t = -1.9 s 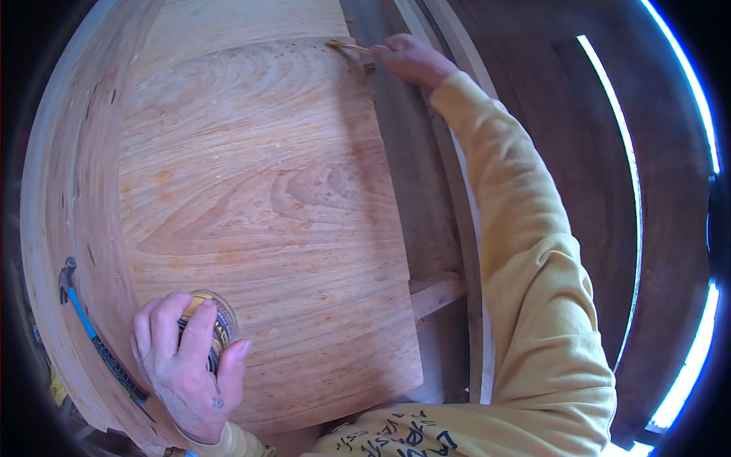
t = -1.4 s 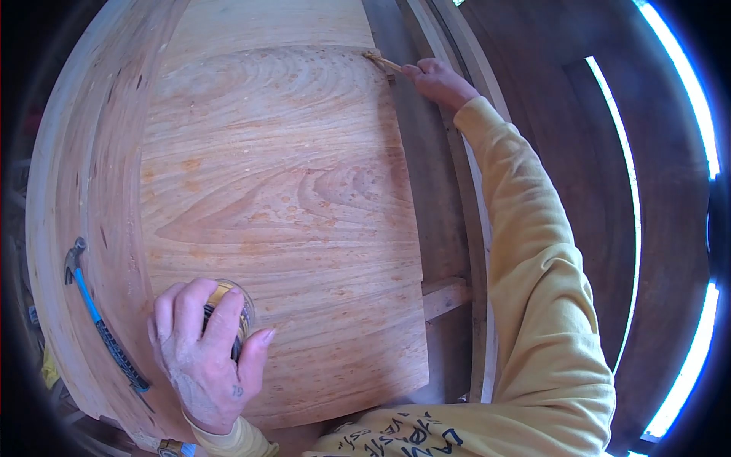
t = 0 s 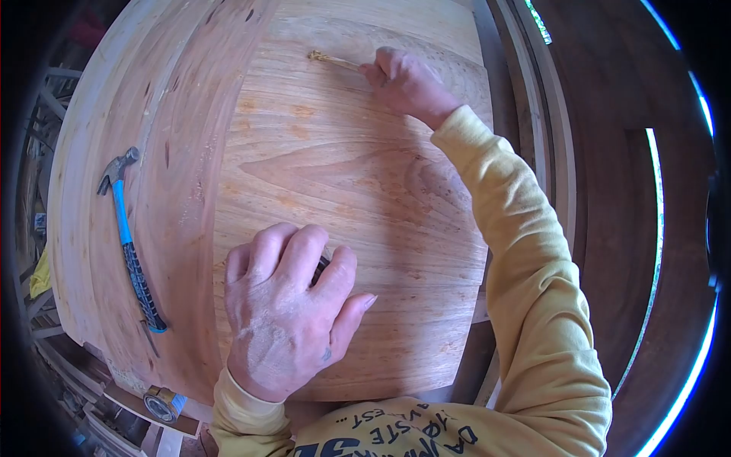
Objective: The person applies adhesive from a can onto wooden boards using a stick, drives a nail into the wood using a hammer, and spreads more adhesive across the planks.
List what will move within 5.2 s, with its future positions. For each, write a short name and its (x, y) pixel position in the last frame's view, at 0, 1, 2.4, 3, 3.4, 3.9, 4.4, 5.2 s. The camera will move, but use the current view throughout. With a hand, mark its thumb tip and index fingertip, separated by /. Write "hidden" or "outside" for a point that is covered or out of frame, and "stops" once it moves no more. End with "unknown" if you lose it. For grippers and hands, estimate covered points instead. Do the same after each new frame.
purple and yellow adhesive can: (319, 270) (322, 269) (324, 276) (320, 276) (319, 272) (321, 276) (324, 271) (332, 276)
wooden applicator stick: (336, 61) (361, 65) (398, 46) (347, 27) (343, 24) (342, 26) (440, 107) (493, 143)
right hand: (364, 67)/(383, 74) (397, 83)/(402, 81) (421, 62)/(430, 82) (369, 31)/(382, 38) (369, 30)/(382, 30) (363, 34)/(377, 33) (468, 138)/(468, 142) (513, 167)/(514, 184)

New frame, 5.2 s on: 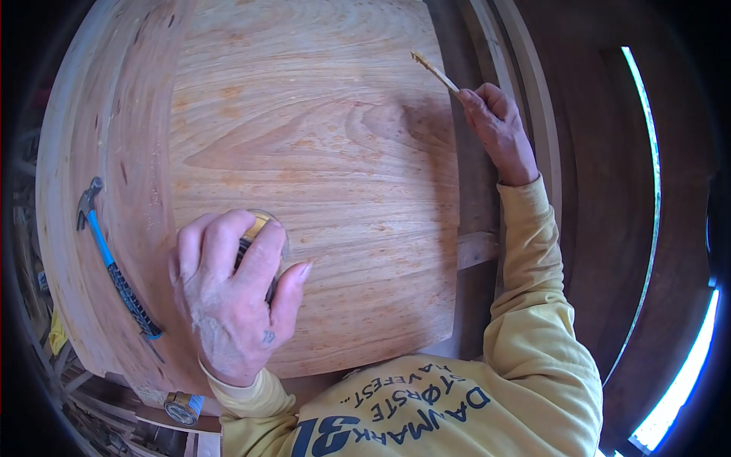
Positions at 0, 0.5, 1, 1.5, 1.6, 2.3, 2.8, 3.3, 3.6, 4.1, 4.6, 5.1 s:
purple and yellow adhesive can: (262, 246) (281, 242) (266, 248) (232, 262) (225, 260) (226, 268) (284, 316) outside outside hidden hidden hidden
wooden applicator stick: (435, 72) (477, 114) (428, 140) (305, 95) (327, 51) (478, 172) (519, 307) (489, 391) (397, 445) outside outside outside
left hand: (293, 268)/(273, 232) (304, 261)/(281, 221) (295, 257)/(273, 214) (245, 273)/(228, 232) (231, 275)/(214, 231) (209, 271)/(196, 222) (289, 309)/(227, 261) outside outside outside outside outside
right hand: (462, 92)/(471, 112) (497, 136)/(498, 154) (453, 164)/(461, 178) (350, 103)/(374, 114) (359, 70)/(379, 85) (495, 204)/(493, 218) (520, 330)/(513, 331) (491, 401)/(483, 398) (411, 447)/(412, 444) outside outside outside

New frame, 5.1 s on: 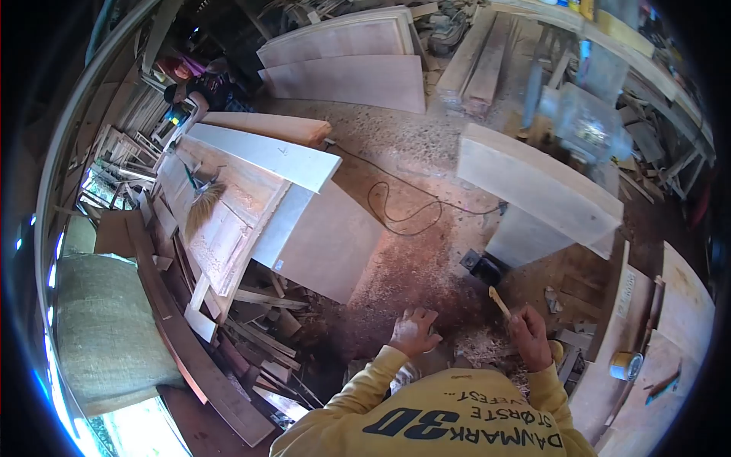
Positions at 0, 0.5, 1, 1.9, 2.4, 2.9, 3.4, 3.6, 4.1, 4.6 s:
purple and yellow adhesive can: hidden (354, 276) (358, 154) (418, 95) (450, 73) (478, 54) (517, 60) hidden hidden hidden
wooden applicator stick: (500, 304) (411, 175) (429, 145) (489, 110) (468, 13) (522, 49) (591, 67) (607, 76) (659, 112) (693, 186)
left hand: (438, 338)/(435, 314) (360, 279)/(354, 255) (361, 159)/(362, 137) (422, 92)/(424, 86) (409, 76)/(413, 76) (484, 53)/(493, 55) (523, 63)/(530, 65) (529, 81)/(533, 83) (599, 91)/(601, 92) (632, 127)/(633, 128)
right hand: (515, 319)/(517, 328) (420, 183)/(428, 195) (432, 155)/(434, 165) (479, 107)/(475, 111) (468, 11)/(469, 15) (513, 42)/(507, 47) (583, 59)/(578, 61) (599, 68)/(593, 69) (653, 102)/(649, 101) (690, 176)/(686, 174)

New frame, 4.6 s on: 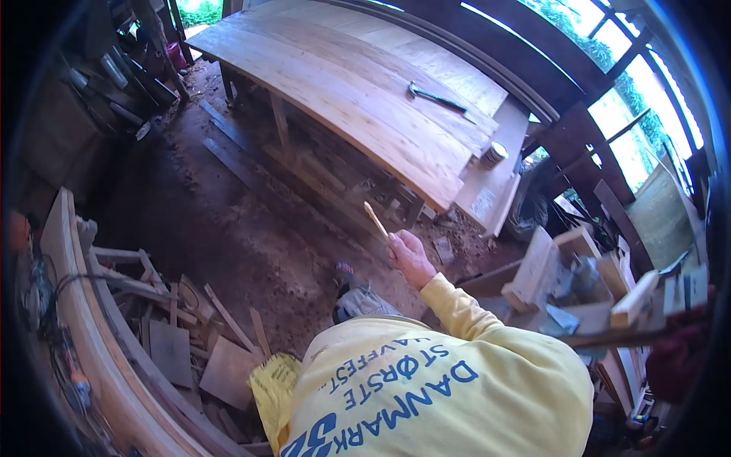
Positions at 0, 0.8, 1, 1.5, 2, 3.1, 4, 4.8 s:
purple and yellow adhesive can: hidden hidden (195, 146) (249, 47) (303, 31) (327, 30) stops
wooden applicator stick: (376, 219) (322, 64) (324, 52) (336, 46) (363, 36) (339, 56) stops
large metal nail: (469, 120) (469, 120) (469, 120) (469, 120) (469, 120) (469, 120) hidden (394, 83)
left hand: (295, 384)/(283, 383) (221, 201)/(212, 202) (198, 128)/(192, 121) (252, 37)/(254, 30) (304, 23)/(309, 17) (332, 22)/(336, 16) (392, 62)/(401, 59) (367, 35)/(369, 36)
right hand: (390, 235)/(391, 246) (325, 71)/(324, 77) (326, 60)/(323, 65) (336, 53)/(333, 58) (364, 44)/(362, 49) (377, 64)/(380, 67) (446, 87)/(447, 88) (395, 57)/(395, 55)

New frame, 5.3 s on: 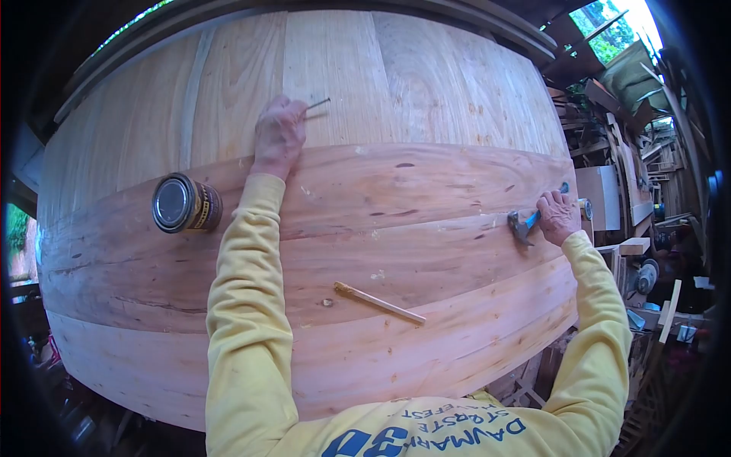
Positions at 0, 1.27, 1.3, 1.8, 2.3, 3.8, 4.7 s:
wooden applicator stick: (379, 303) (379, 303) (379, 303) (379, 303) (379, 303) (400, 216) (356, 111)
blue-handled claw hammer: (535, 217) (383, 122) (383, 125) (394, 118) (457, 149) (481, 185) (481, 185)
large metal nail: (316, 104) (328, 102) (328, 101) (329, 102) (331, 100) (378, 200) (378, 200)
left hand: (302, 113)/(302, 113) (312, 106)/(316, 103) (312, 106)/(316, 104) (312, 108)/(314, 106) (316, 100)/(316, 99) (277, 165)/(283, 156) (283, 163)/(288, 151)
right hand: (545, 220)/(542, 206) (386, 132)/(398, 140) (385, 132)/(397, 140) (393, 128)/(405, 134) (451, 171)/(457, 172) (422, 249)/(426, 246) (375, 124)/(388, 127)

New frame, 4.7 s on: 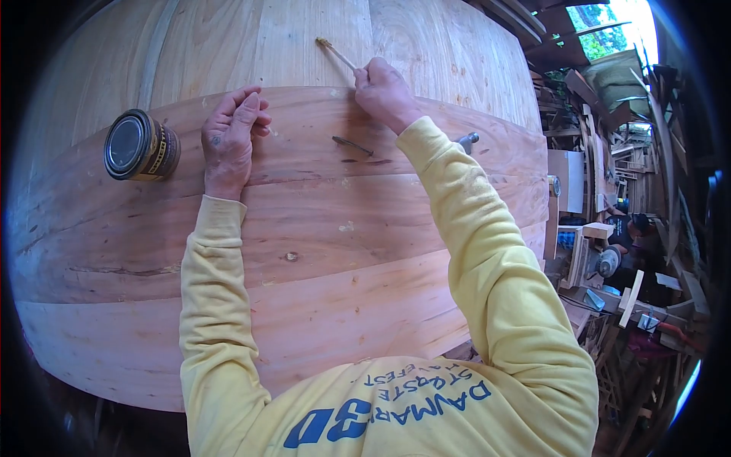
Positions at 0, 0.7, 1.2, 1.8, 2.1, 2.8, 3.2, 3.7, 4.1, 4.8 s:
wooden applicator stick: (337, 54) (328, 54) (327, 49) (378, 3) outside outside outside outside outside (373, 1)
left hand: (252, 99)/(258, 88) (257, 96)/(261, 85) (261, 93)/(266, 86) (261, 95)/(264, 86) (264, 100)/(264, 89) (267, 103)/(266, 91) stops
right hand: (356, 68)/(368, 73) (348, 88)/(353, 85) (344, 89)/(350, 87) (394, 20)/(395, 27) outside/(385, 9) outside outside outside outside (384, 15)/(391, 21)

